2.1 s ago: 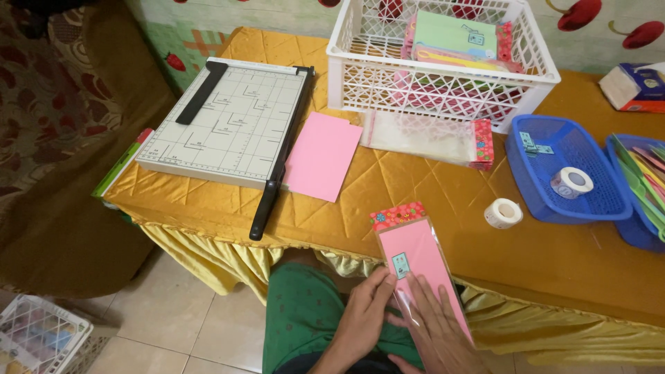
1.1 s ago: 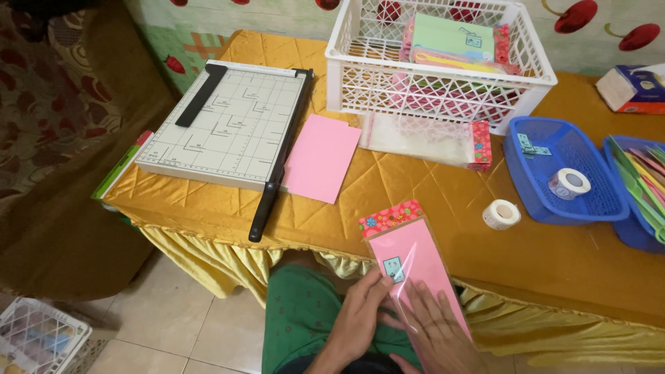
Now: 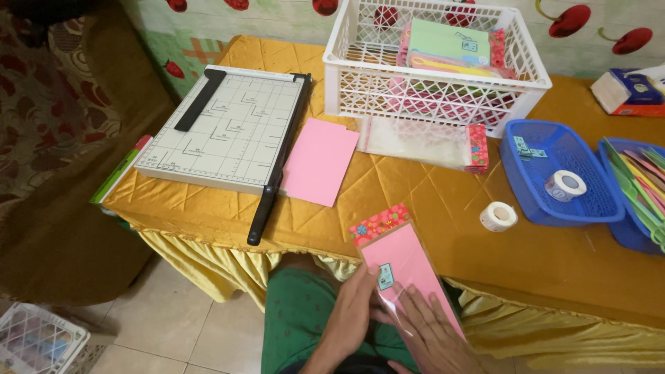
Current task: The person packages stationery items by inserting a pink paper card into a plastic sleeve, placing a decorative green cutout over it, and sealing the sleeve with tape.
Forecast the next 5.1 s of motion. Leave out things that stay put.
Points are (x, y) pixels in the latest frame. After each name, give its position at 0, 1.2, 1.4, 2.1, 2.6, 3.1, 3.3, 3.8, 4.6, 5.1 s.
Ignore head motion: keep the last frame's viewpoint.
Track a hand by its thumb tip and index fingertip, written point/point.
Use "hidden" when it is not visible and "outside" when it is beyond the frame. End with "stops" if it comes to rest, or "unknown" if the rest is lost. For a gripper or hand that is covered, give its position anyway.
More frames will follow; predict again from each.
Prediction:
clear plastic sleeve with red floral header and pink card: (406, 278) (403, 281) (402, 280) (403, 280) (405, 281) (406, 280) (406, 281) (403, 278) (408, 251) (427, 233)
small teal printed label: (386, 276) (381, 280) (380, 282) (382, 282) (382, 282) (382, 280) (382, 280) (379, 272) (398, 215) (417, 198)
left hand: (377, 267)/(395, 270) (377, 272)/(390, 267) (375, 271)/(388, 263) (375, 276)/(389, 264) (378, 280)/(392, 262) (379, 279)/(391, 263) (381, 282)/(393, 264) (381, 276)/(388, 254) (398, 218)/(400, 210) (414, 209)/(411, 169)
right hand: (385, 360)/(393, 308) (381, 364)/(387, 310) (383, 366)/(386, 313) (382, 367)/(388, 310) (383, 365)/(388, 312) (385, 362)/(390, 310) (385, 362)/(390, 314) (383, 356)/(387, 304) (424, 246)/(428, 244) (438, 233)/(450, 221)

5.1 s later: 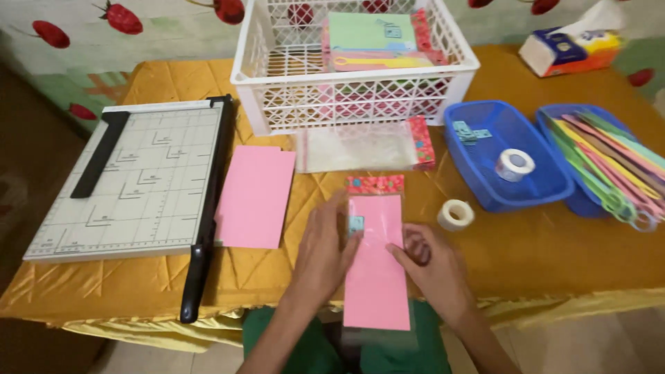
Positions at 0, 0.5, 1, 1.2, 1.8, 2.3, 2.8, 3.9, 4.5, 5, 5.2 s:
clear plastic sleeve with red floral header and pink card: (376, 258) (372, 264) (368, 261) (372, 261) (376, 260) (366, 258) (369, 239) (375, 254) stops
green spatula-shaped cutout with ring end: hidden hidden hidden hidden hidden hidden hidden (618, 113) (412, 262) (356, 343) (352, 351)
left hand: (358, 234)/(344, 191) (361, 236)/(361, 228) (364, 228)/(360, 223) (360, 223)/(356, 219) (357, 236)/(358, 218) (355, 235)/(355, 218) (401, 217)/(400, 226) (575, 213)/(581, 208) (432, 311)/(415, 292) outside/(364, 360) outside/(369, 370)
right hand: (391, 250)/(401, 233) (392, 244)/(393, 227) (392, 243)/(393, 225) (389, 247)/(390, 227) (373, 237)/(360, 215) (404, 235)/(409, 243) outside (639, 161)/(632, 164) (433, 329)/(437, 317) outside outside

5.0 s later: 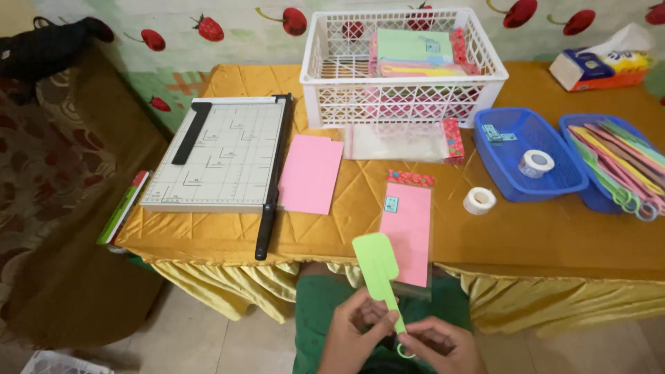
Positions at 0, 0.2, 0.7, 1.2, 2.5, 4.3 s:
clear plastic sleeve with red floral header and pink card: (406, 232) (406, 232) (406, 232) (406, 232) (417, 221) (413, 229)
green spatula-shaped cutout with ring end: (387, 291) (384, 296) (399, 294) (472, 304) (489, 325) (437, 284)
left hand: (396, 313)/(394, 297) (396, 313)/(398, 306) (400, 298)/(396, 290) (398, 295)/(399, 278) (432, 272)/(435, 267) (422, 284)/(422, 277)
right hand: (402, 341)/(404, 336) (398, 345)/(401, 340) (407, 351)/(404, 346) (472, 358)/(472, 359) outside/(526, 365) (457, 356)/(456, 339)

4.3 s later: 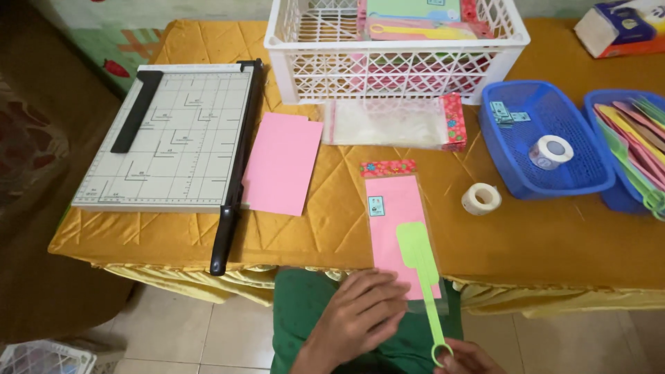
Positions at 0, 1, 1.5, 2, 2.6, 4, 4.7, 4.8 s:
clear plastic sleeve with red floral header and pink card: (401, 234) (397, 244) stops
green spatula-shaped cutout with ring end: (426, 287) (410, 246) (411, 240) stops
white sticker roll with cardboard core: (481, 198) (481, 198) (481, 198) (481, 198) (479, 198) (484, 195) (497, 203) (497, 203)
round white sticker: hidden hidden hidden hidden hidden (549, 250) (507, 285) (501, 290)
left hand: (407, 310)/(407, 303) (399, 332)/(398, 318) (365, 287)/(351, 273) (359, 273)/(345, 260) (470, 196)/(492, 192) (494, 208)/(497, 198) (514, 273)/(503, 274) (500, 284)/(489, 283)
right hand: (445, 358)/(444, 338) (413, 305)/(412, 308) (430, 308)/(426, 298) (456, 297)/(457, 289) (490, 219)/(497, 213) (561, 259)/(554, 253) (513, 301)/(527, 285) (498, 301)/(511, 285)

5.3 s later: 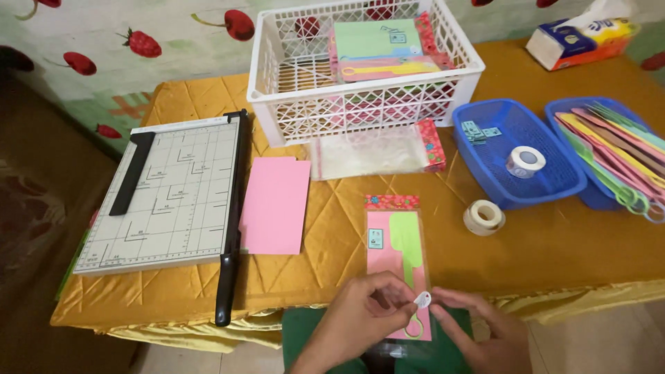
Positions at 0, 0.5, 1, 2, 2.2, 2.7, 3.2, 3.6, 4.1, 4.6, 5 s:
round white sticker: (423, 299) (408, 252) (407, 212) (397, 217) (396, 217) (397, 210) (396, 216) stops
left hand: (416, 306)/(410, 308) (397, 258)/(397, 256) (394, 203)/(395, 207) (389, 214)/(388, 220) (389, 213)/(386, 219) (389, 206)/(389, 211) (389, 214)/(385, 219) (390, 215)/(386, 220) (390, 217)/(386, 222) (391, 220)/(384, 223) (392, 218)/(379, 214)
right hand: (434, 310)/(439, 292) (420, 255)/(420, 253) (419, 217)/(417, 218) (411, 222)/(408, 223) (410, 222)/(409, 224) (410, 215)/(408, 211) (407, 218)/(408, 222) (406, 220)/(410, 224) (406, 221)/(409, 224) (403, 224)/(406, 221) (406, 221)/(408, 214)

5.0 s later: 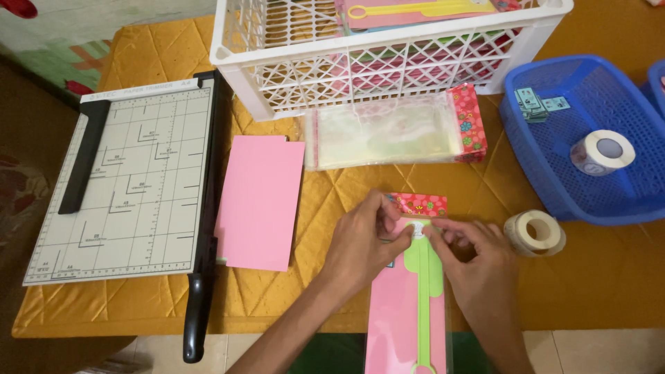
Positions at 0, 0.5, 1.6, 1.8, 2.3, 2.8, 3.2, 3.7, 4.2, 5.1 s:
clear plastic sleeve with red floral header and pink card: (407, 289) (407, 289) (407, 289) (407, 289) (407, 289) (409, 282) (404, 296) (402, 293) (399, 299) (392, 299)
green spatula-shaped cutout with ring end: (424, 293) (424, 293) (424, 293) (424, 293) (424, 293) (424, 287) (420, 297) (416, 294) (413, 300) (406, 299)
round white sticker: (418, 230) (419, 232) (416, 240) (417, 245) (417, 245) (409, 240) (400, 251) (400, 245) (396, 251) (387, 254)
small teal printed label: (390, 263) (390, 263) (390, 263) (390, 263) (390, 263) (380, 260) (373, 275) (373, 269) (369, 274) (361, 279)
left hand: (411, 231)/(394, 226) (405, 235)/(416, 225) (397, 241)/(405, 241) (387, 240)/(395, 237) outside outside outside outside outside outside
right hand: (429, 232)/(433, 224) (445, 239)/(428, 225) (443, 244)/(426, 236) (452, 240)/(446, 229) outside/(443, 369) (449, 373)/(444, 362) outside/(446, 373) (438, 371)/(452, 364) outside/(445, 370) outside

